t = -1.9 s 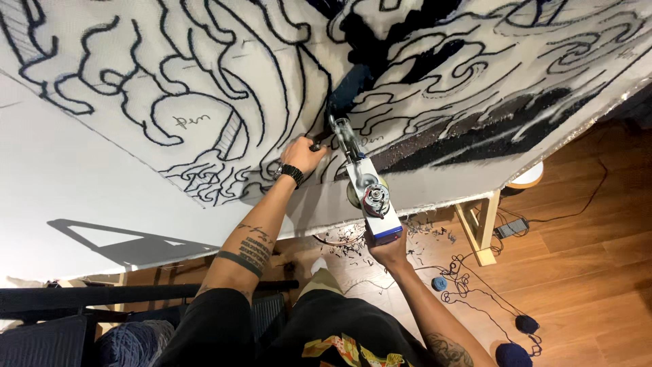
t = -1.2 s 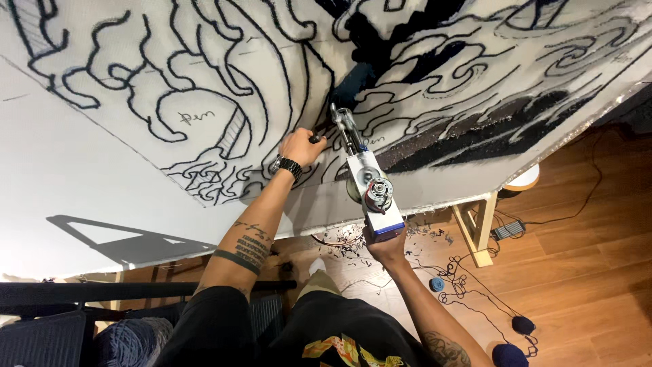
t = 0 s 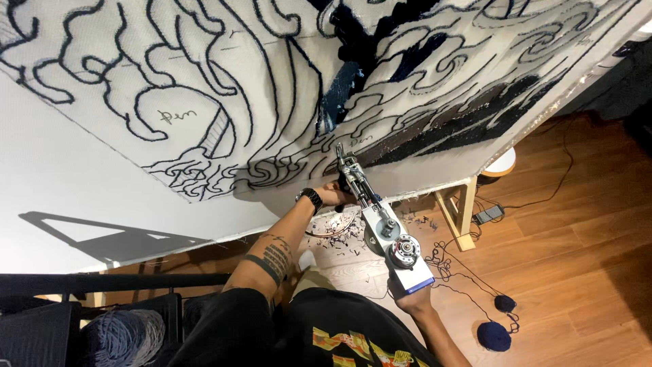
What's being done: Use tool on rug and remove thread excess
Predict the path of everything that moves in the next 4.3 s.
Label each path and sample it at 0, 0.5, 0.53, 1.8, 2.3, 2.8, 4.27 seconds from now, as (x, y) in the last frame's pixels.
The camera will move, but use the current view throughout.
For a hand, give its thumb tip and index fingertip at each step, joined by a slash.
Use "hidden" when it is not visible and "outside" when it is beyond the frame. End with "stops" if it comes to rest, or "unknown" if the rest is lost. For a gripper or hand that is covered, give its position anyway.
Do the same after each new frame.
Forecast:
white and blue tufting gun: (385, 224) (375, 213) (374, 212) (358, 186) (354, 180) (354, 174) (369, 226)
left hand: (354, 177)/(356, 181) (356, 189)/(357, 188) (355, 186)/(357, 185) (338, 165)/(331, 167) (312, 142)/(307, 156) (309, 139)/(305, 150) (341, 172)/(349, 168)
right hand: (382, 274)/(384, 264) (374, 265)/(376, 255) (373, 264)/(375, 254) (361, 236)/(362, 228) (351, 222)/(354, 220) (351, 220)/(356, 215) (370, 280)/(373, 260)

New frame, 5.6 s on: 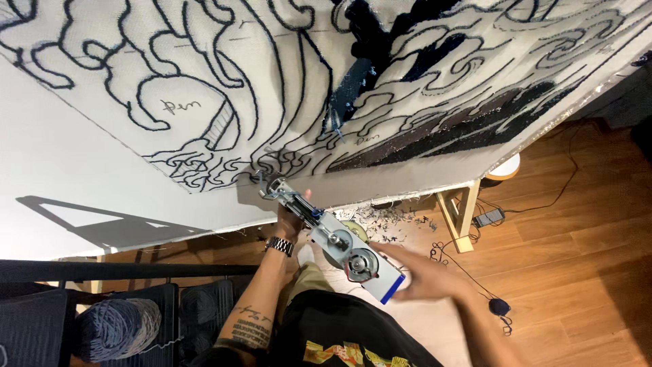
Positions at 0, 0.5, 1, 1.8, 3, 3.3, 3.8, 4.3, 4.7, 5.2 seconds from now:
white and blue tufting gun: (337, 242) (322, 248) (337, 236) (404, 204) (432, 194) (433, 191) (425, 186) (423, 184) (407, 203) (382, 215)
left hand: (307, 199)/(309, 190) (307, 197)/(311, 218) (314, 197)/(300, 195) (349, 188)/(347, 200) (371, 194)/(379, 190) (374, 197)/(377, 193) (362, 200)/(364, 198) (356, 199)/(357, 198) (350, 183)/(341, 199) (330, 172)/(320, 187)
right hand: (387, 294)/(371, 240) (333, 134)/(337, 141) (365, 196)/(373, 181) (406, 249)/(411, 241) (437, 236)/(444, 243) (436, 232)/(443, 239) (435, 226)/(437, 240) (432, 227)/(432, 243) (401, 250)/(406, 246) (375, 258)/(381, 241)

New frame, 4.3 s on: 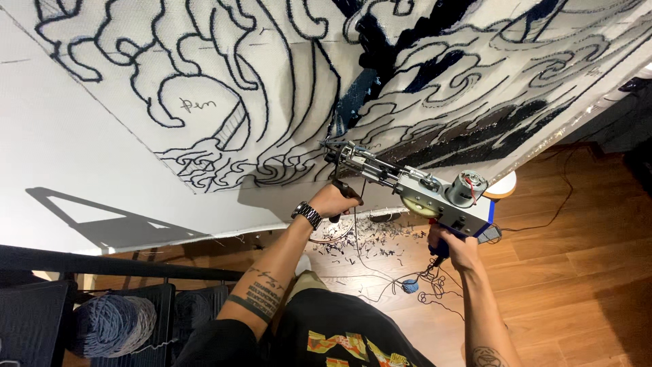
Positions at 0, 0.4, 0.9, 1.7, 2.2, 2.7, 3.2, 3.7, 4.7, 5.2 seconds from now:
white and blue tufting gun: (424, 191) (408, 208) (383, 220) (376, 208) (369, 192) (364, 189) (363, 188) (361, 183) (365, 177) (381, 218)
left hand: (359, 203)/(360, 202) (353, 187)/(345, 202) (335, 177)/(325, 190) (332, 169)/(321, 180) (327, 150)/(317, 161) (318, 138)/(309, 144) (319, 141)/(308, 148) (317, 136)/(306, 147) (316, 130)/(305, 141) (355, 161)/(359, 165)
right hand: (431, 232)/(431, 246) (401, 254)/(406, 251) (376, 262)/(382, 246) (365, 254)/(375, 234) (361, 237)/(370, 220) (352, 226)/(356, 220) (350, 229)/(358, 222) (359, 224)/(361, 220) (364, 220)/(367, 217) (386, 258)/(389, 255)

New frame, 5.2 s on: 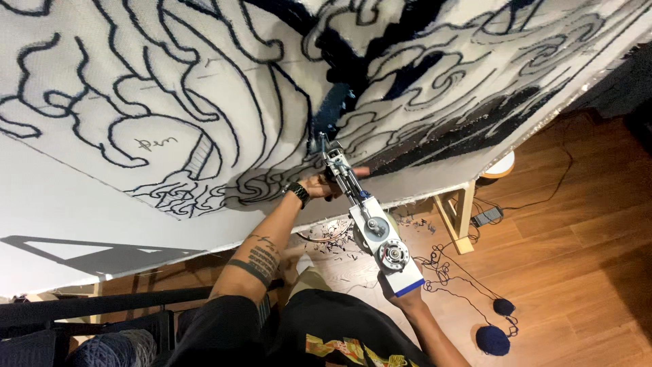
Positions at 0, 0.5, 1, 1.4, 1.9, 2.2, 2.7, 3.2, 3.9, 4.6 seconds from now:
white and blue tufting gun: (375, 225) (386, 230) (385, 220) (384, 217) (379, 219) (376, 222) (368, 210) (353, 197) (355, 199) (352, 193)
left hand: (342, 166)/(348, 169) (349, 206)/(346, 208) (356, 206)/(344, 209) (354, 204)/(345, 208) (355, 207)/(344, 208) (352, 208)/(345, 207) (347, 196)/(339, 195) (311, 160)/(295, 168) (299, 150)/(291, 156) (299, 147)/(292, 157)
right hand: (385, 269)/(387, 265) (393, 277)/(397, 273) (383, 272)/(387, 267) (378, 269)/(384, 260) (377, 272)/(384, 257) (379, 271)/(388, 251) (367, 264)/(369, 247) (347, 242)/(354, 232) (344, 243)/(351, 239) (348, 242)/(360, 226)

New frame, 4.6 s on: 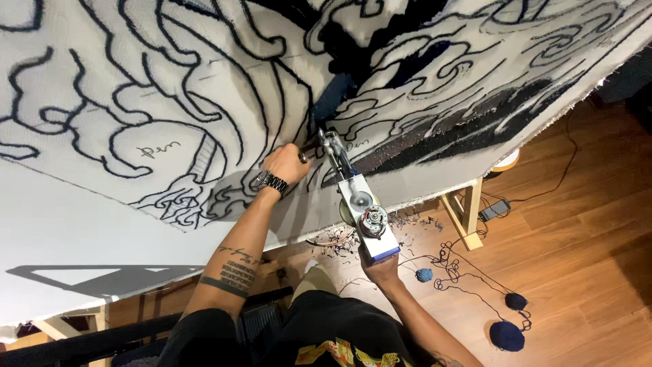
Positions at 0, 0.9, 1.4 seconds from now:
white and blue tufting gun: (362, 201) (364, 199) (400, 247)
left hand: (305, 157)/(298, 168) (309, 155)/(297, 166) (361, 219)/(362, 222)
right hand: (360, 251)/(371, 233) (363, 248)/(374, 230) (404, 300)/(413, 280)

